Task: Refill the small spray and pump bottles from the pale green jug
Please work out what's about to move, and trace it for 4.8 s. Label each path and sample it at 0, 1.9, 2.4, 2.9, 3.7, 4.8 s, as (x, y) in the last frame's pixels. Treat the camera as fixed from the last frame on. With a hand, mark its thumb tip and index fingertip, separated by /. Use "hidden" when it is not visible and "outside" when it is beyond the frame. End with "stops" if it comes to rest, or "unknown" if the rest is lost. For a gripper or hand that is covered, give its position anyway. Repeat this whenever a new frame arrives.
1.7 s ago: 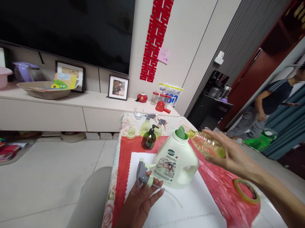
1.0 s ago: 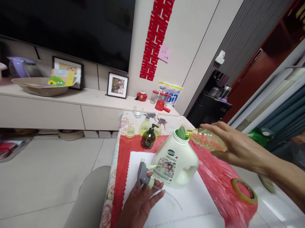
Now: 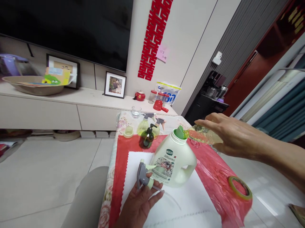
yellow ribbed spray bottle: hidden (201, 133) (206, 202) (188, 209) (179, 215) (179, 224)
grey spray head with pale yellow-green trigger: (143, 175) (142, 176) (120, 156) (141, 162) (159, 173) (163, 173)
left hand: (147, 185)/(149, 175) (147, 186)/(149, 176) (126, 162)/(128, 151) (150, 174)/(150, 161) (167, 192)/(169, 176) (178, 194)/(172, 181)

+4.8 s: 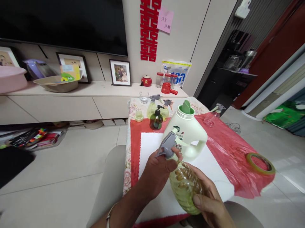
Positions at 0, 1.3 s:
left hand: (182, 162)/(177, 152) (182, 158)/(183, 149)

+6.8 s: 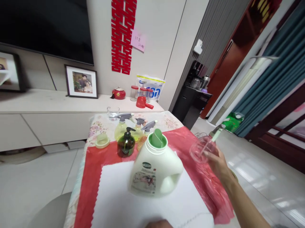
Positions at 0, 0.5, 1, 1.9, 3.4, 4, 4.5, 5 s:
pink clear spray bottle: (202, 149) hidden hidden outside outside (196, 157) (187, 148) (185, 146)
grey spray head with mint green trigger: (218, 130) (207, 152) (172, 222) (158, 212) (85, 190) (127, 209) (129, 210) (128, 211)

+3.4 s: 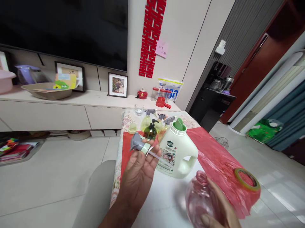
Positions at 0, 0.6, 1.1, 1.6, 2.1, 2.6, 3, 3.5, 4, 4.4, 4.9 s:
pink clear spray bottle: (203, 201) (208, 140) (201, 134) (199, 131) (200, 130) (200, 127) (200, 124) (200, 116) (200, 110) (200, 109) (214, 164)
grey spray head with mint green trigger: (139, 144) (155, 169) (156, 171) (156, 170) (156, 171) (156, 171) (156, 171) (156, 171) (155, 171) (155, 171) (141, 161)
left hand: (145, 148)/(144, 143) (158, 177)/(160, 170) (160, 179)/(162, 171) (159, 179)/(161, 171) (159, 178)/(161, 171) (160, 179)/(162, 171) (160, 179)/(161, 171) (159, 179)/(161, 171) (159, 180)/(161, 171) (159, 179)/(160, 171) (145, 166)/(146, 160)
right hand: (203, 208)/(202, 176) (203, 146)/(206, 125) (200, 138)/(199, 120) (201, 133)/(197, 118) (204, 132)/(196, 117) (207, 131)/(194, 117) (209, 126)/(193, 117) (206, 121)/(191, 117) (200, 116)/(192, 116) (198, 116)/(192, 116) (211, 168)/(203, 143)

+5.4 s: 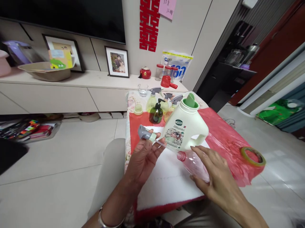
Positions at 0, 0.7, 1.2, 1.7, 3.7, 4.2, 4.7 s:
pink clear spray bottle: (195, 165) (184, 172) (182, 182) (182, 180) hidden hidden hidden
grey spray head with mint green trigger: (145, 134) (165, 143) (167, 144) (172, 144) hidden (187, 114) hidden
left hand: (153, 139)/(152, 133) (171, 153)/(175, 145) (176, 157)/(176, 148) (178, 156)/(179, 150) unknown
right hand: (197, 170)/(192, 149) (178, 179)/(180, 150) (179, 187)/(175, 153) (180, 188)/(178, 152) unknown

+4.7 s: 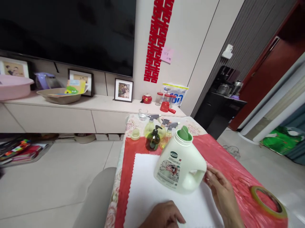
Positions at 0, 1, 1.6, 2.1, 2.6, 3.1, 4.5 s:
left hand: outside/(184, 227) (160, 214)/outside (157, 194)/(157, 227) (157, 192)/(157, 225) (159, 193)/(158, 225) (160, 194)/(159, 225) (163, 195)/(159, 226)
right hand: (207, 174)/(206, 168) outside (193, 203)/outside (189, 200)/(185, 227) (186, 201)/outside (186, 201)/outside (180, 200)/outside

